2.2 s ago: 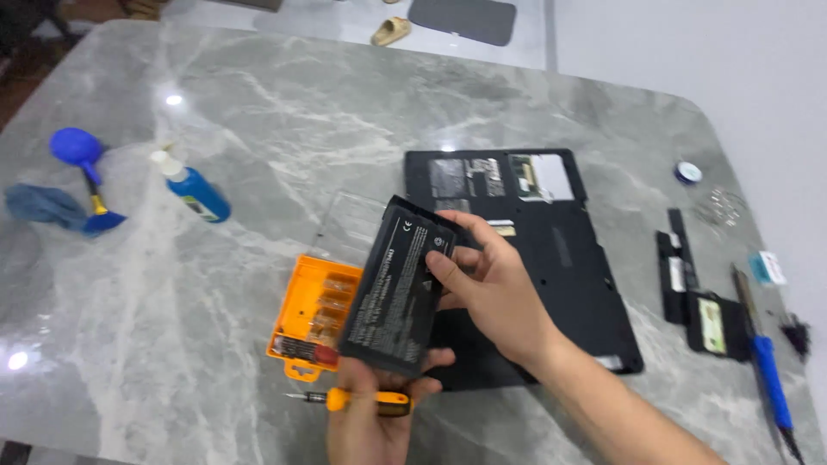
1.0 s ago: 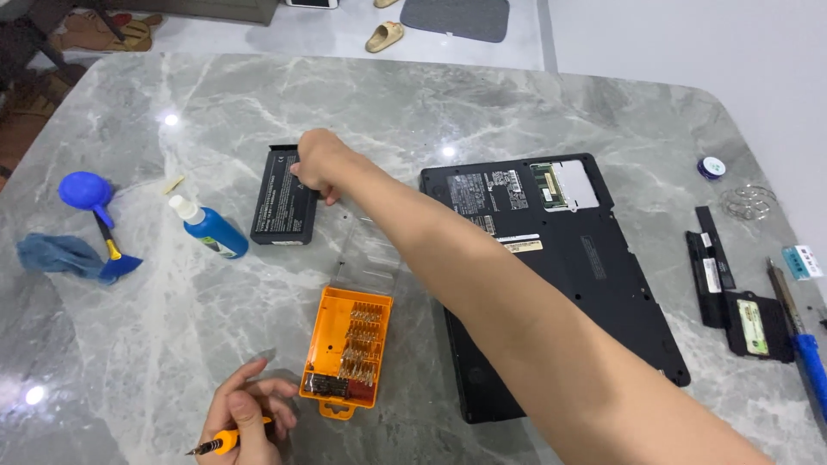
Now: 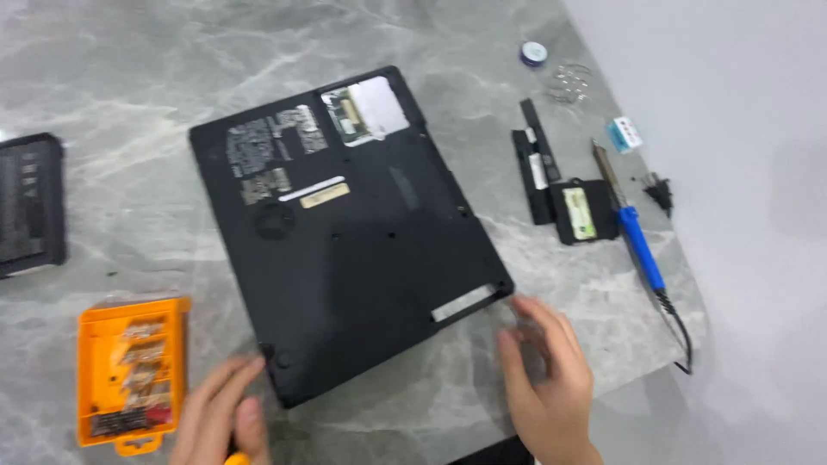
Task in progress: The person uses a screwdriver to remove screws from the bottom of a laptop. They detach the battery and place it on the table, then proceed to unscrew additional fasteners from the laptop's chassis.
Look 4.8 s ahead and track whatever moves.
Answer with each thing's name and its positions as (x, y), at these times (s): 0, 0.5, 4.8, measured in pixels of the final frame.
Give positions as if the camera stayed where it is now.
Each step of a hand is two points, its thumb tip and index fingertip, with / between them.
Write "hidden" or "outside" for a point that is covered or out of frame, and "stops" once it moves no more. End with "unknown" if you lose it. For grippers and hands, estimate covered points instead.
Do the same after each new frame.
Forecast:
black Dell laptop: (346, 232) (348, 231) (337, 297)
orange and black screwdriver: (238, 459) (269, 421) hidden
left hand: (240, 401)/(250, 369) (299, 374)/(251, 327) (191, 454)/(174, 429)
right hand: (506, 336)/(516, 303) (492, 305)/(502, 271) (503, 315)/(499, 299)

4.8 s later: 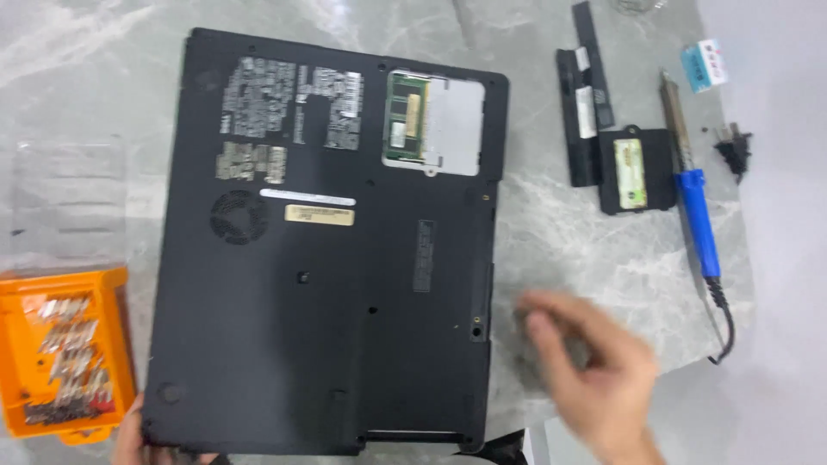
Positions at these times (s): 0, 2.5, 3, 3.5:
black Dell laptop: (328, 252) (340, 257) (334, 279) (355, 275)
right hand: (534, 320)/(531, 298) (510, 109)/(493, 65) (540, 189)/(538, 147) (567, 215)/(571, 173)

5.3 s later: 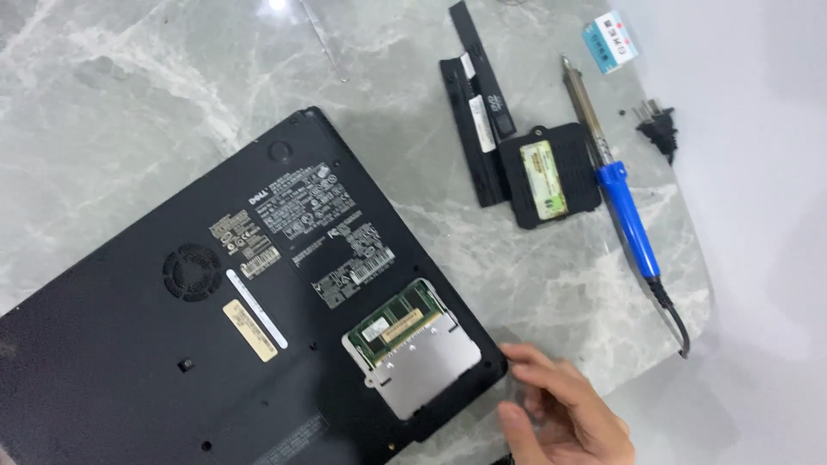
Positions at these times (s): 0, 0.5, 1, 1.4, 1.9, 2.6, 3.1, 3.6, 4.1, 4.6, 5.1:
black Dell laptop: (233, 349) (241, 332) (270, 313) (269, 323) (210, 329) (195, 341) stops
right hand: (496, 394)/(516, 365) (521, 382)/(509, 364) (428, 423)/(455, 357) (421, 425)/(446, 371) (398, 431)/(427, 383) outside outside outside outside outside outside

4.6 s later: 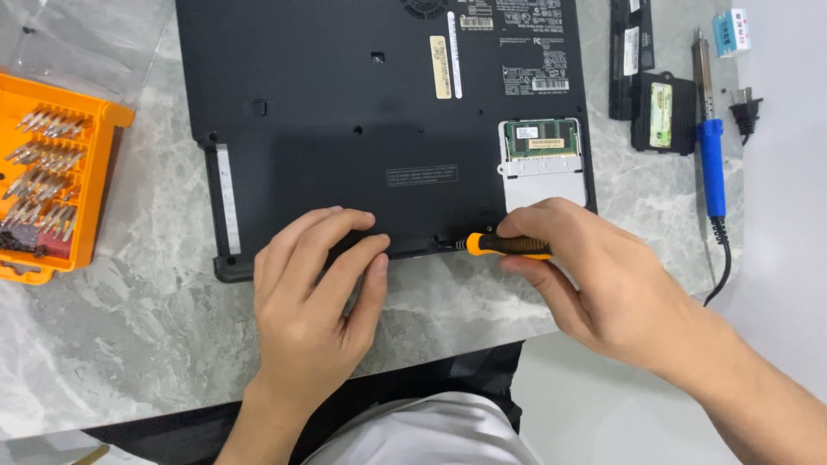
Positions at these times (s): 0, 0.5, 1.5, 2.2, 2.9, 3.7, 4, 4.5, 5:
orange and black screwdriver: (492, 244) (459, 243) hidden (464, 248) (456, 263) (471, 244) (468, 250) stops
left hand: (375, 251)/(385, 245) (378, 253)/(390, 251) (375, 257)/(388, 255) (405, 251)/(410, 228) (414, 223)/(423, 214) (410, 220)/(417, 211) stops
right hand: (514, 263)/(508, 230) (461, 263)/(475, 241) (452, 269)/(501, 254) (432, 283)/(483, 220) (460, 278)/(469, 261) (472, 227)/(495, 238) (469, 243)/(496, 242) stops

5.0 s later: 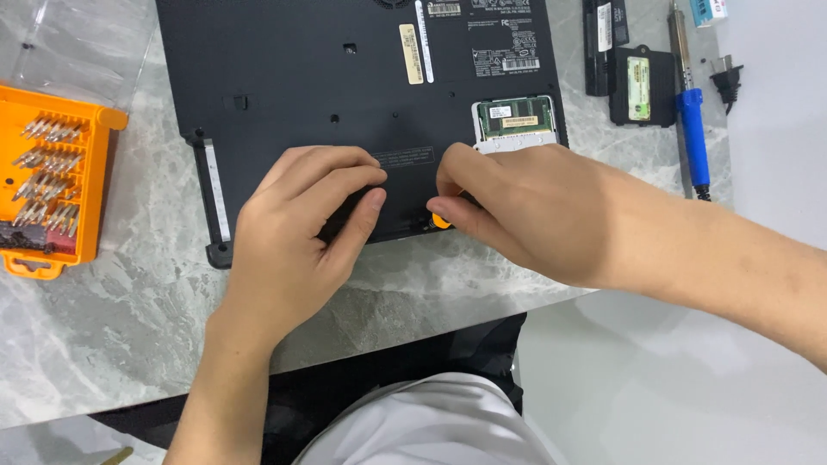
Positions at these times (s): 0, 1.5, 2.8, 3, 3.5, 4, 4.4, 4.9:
orange and black screwdriver: (442, 220) (432, 222) hidden hidden hidden hidden hidden (395, 163)
left hand: (377, 187)/(384, 182) (379, 191)/(389, 182) (451, 203)/(435, 211) (432, 204)/(454, 197) (445, 220)/(467, 195) (461, 220)/(485, 199) (481, 198)/(438, 184) (396, 142)/(377, 158)
right hand: (445, 208)/(472, 211) (455, 233)/(451, 237) (452, 225)/(451, 241) (462, 222)/(446, 231) (457, 225)/(443, 220) (462, 221)/(446, 221) (493, 210)/(480, 195) (469, 222)/(480, 193)

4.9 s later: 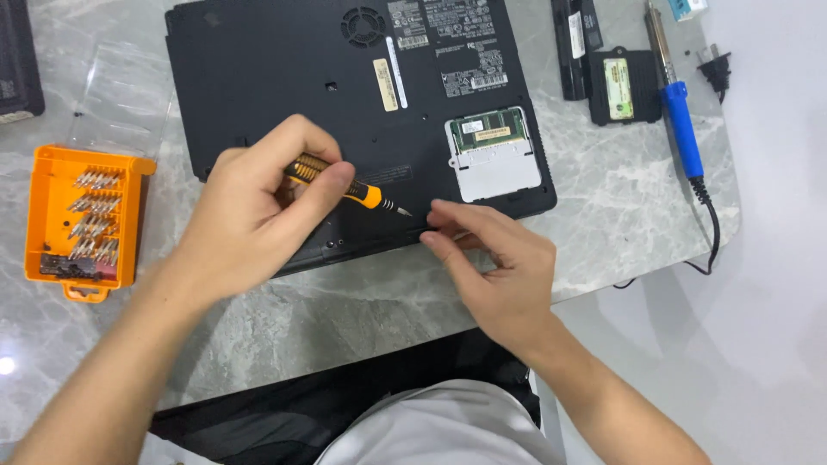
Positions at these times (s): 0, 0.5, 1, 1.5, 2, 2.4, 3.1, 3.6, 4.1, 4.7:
orange and black screwdriver: (346, 187) (210, 253) (52, 334) (91, 332) (119, 336) (115, 336) outside (240, 320) (435, 208) (446, 203)
left hand: (345, 170)/(330, 185) (170, 246)/(183, 249) outside/(41, 330) (36, 344)/(94, 324) (99, 346)/(127, 319) (103, 350)/(137, 311) outside (237, 329)/(232, 308) (459, 220)/(453, 207) (469, 219)/(459, 201)
right hand: (427, 234)/(432, 207) (280, 244)/(267, 234) (90, 291)/(67, 292) (120, 292)/(92, 299) (155, 285)/(135, 299) (106, 314)/(112, 298) (88, 278)/(80, 280) (454, 225)/(451, 216) (529, 199)/(541, 165) (531, 199)/(544, 166)

